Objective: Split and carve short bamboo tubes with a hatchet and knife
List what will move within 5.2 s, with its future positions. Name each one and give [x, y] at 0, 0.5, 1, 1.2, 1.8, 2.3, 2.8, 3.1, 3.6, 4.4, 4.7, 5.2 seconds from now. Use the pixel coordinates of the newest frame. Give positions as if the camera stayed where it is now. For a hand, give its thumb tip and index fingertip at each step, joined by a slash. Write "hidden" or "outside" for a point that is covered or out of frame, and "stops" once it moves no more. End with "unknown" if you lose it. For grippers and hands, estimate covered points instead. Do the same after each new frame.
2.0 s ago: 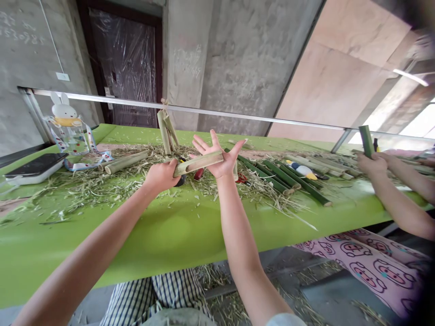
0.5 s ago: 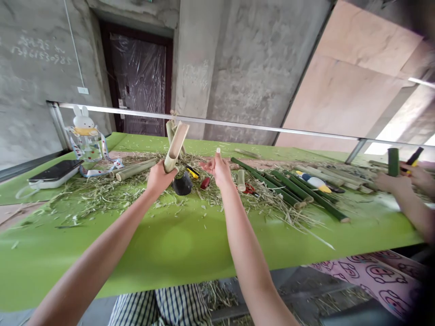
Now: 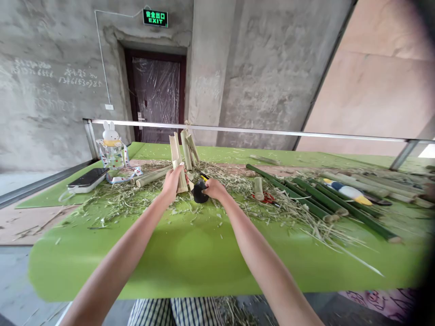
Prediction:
pale carved bamboo tube: [178, 163] [183, 166] [181, 165] [186, 165] [180, 178] [178, 187] [172, 197] [173, 198] [171, 193] [176, 187] [177, 194] [178, 180]
black sandpaper sheet with tan backing: [200, 192] [198, 190] [192, 191] [192, 192] [191, 196] [182, 203] [177, 219] [182, 218] [183, 207] [182, 194] [184, 209] [187, 198]
left hand: [184, 165]/[185, 171] [188, 169]/[187, 169] [192, 170]/[190, 171] [196, 174]/[193, 173] [174, 169]/[184, 161] [169, 170]/[168, 174] [165, 179]/[162, 182] [168, 185]/[167, 186] [164, 180]/[163, 183] [167, 180]/[165, 183] [172, 178]/[169, 179] [181, 164]/[171, 164]
right hand: [203, 192]/[207, 192] [199, 181]/[200, 183] [195, 180]/[193, 182] [191, 188]/[190, 184] [194, 198]/[190, 191] [184, 217]/[183, 200] [181, 217]/[176, 217] [179, 233]/[180, 221] [178, 220]/[185, 212] [193, 205]/[187, 186] [186, 226]/[181, 212] [179, 203]/[181, 205]

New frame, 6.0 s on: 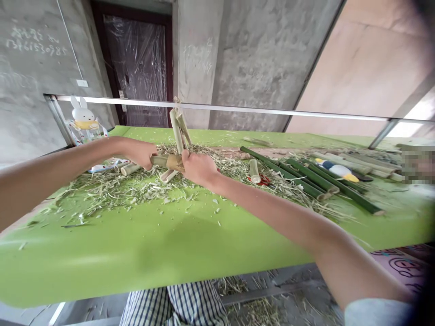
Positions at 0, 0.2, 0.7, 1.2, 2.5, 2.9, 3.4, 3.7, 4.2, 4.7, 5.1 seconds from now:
pale carved bamboo tube: [164, 161] [162, 166] [174, 168] [167, 165] [215, 145] [212, 139] [198, 130] [171, 158] [165, 176] [154, 175] [162, 183]
black sandpaper sheet with tan backing: [176, 163] [177, 167] [191, 177] [189, 180] [232, 114] [234, 121] [214, 131] [198, 169] [188, 187] [170, 173] [190, 192]
left hand: [148, 168]/[147, 169] [150, 172]/[147, 174] [156, 157]/[157, 159] [152, 169]/[150, 162] [125, 161]/[129, 157] [139, 168]/[141, 166] [159, 194]/[175, 183] [163, 172]/[180, 157] [151, 165]/[150, 167] [151, 196]/[144, 199] [134, 173]/[140, 172]
right hand: [183, 166]/[184, 159] [186, 170]/[185, 165] [182, 189]/[184, 184] [177, 188]/[179, 184] [218, 121]/[221, 128] [222, 121]/[224, 125] [217, 137]/[216, 133] [185, 179]/[185, 174] [175, 201]/[177, 193] [178, 162]/[170, 164] [180, 199]/[179, 192]

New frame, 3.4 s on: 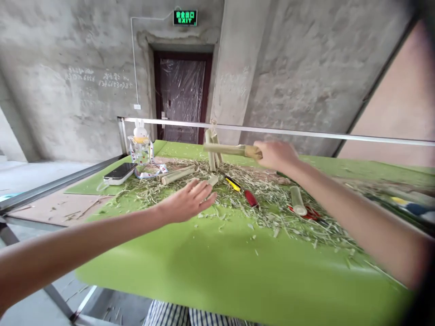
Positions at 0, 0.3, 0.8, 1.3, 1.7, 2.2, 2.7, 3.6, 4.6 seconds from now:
pale carved bamboo tube: [238, 150] [213, 175] [206, 190] [195, 188] [202, 196] [198, 201] [197, 195] [192, 194] [196, 198]
black sandpaper sheet with tan backing: [255, 152] [240, 188] [228, 205] [209, 188] [228, 210] [221, 203] [225, 208] [216, 202] [217, 197]
left hand: [198, 206]/[214, 198] [203, 186]/[222, 175] [195, 178]/[193, 180] [192, 206]/[184, 208] [178, 183]/[182, 182] [174, 204]/[177, 205] [183, 189]/[179, 184] [167, 194]/[173, 185] [179, 206]/[181, 200]
right hand: [258, 158]/[257, 155] [226, 196]/[224, 191] [215, 216]/[216, 208] [218, 178]/[209, 179] [217, 215]/[216, 208] [225, 209]/[219, 202] [224, 226]/[208, 189] [230, 205]/[211, 206] [230, 195]/[221, 192]

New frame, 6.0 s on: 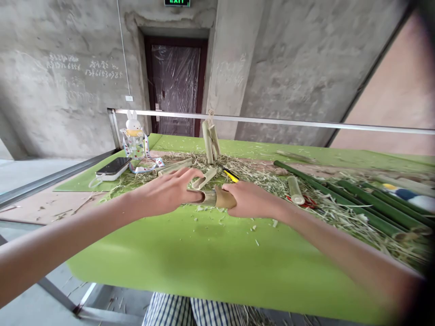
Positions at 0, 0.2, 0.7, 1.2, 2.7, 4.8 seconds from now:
pale carved bamboo tube: [203, 197] [204, 202] [205, 194] [203, 201] [195, 181] [190, 179]
black sandpaper sheet with tan backing: [226, 199] [224, 204] [234, 196] [235, 218] [223, 185] [246, 165]
left hand: [180, 191]/[201, 195] [197, 196]/[207, 189] [167, 167]/[169, 164] [188, 187]/[189, 191] [175, 179]/[175, 179] [171, 165]/[171, 164]
right hand: [233, 211]/[230, 203] [233, 214]/[232, 208] [243, 207]/[237, 198] [229, 233]/[226, 227] [233, 191]/[223, 184] [243, 173]/[246, 160]

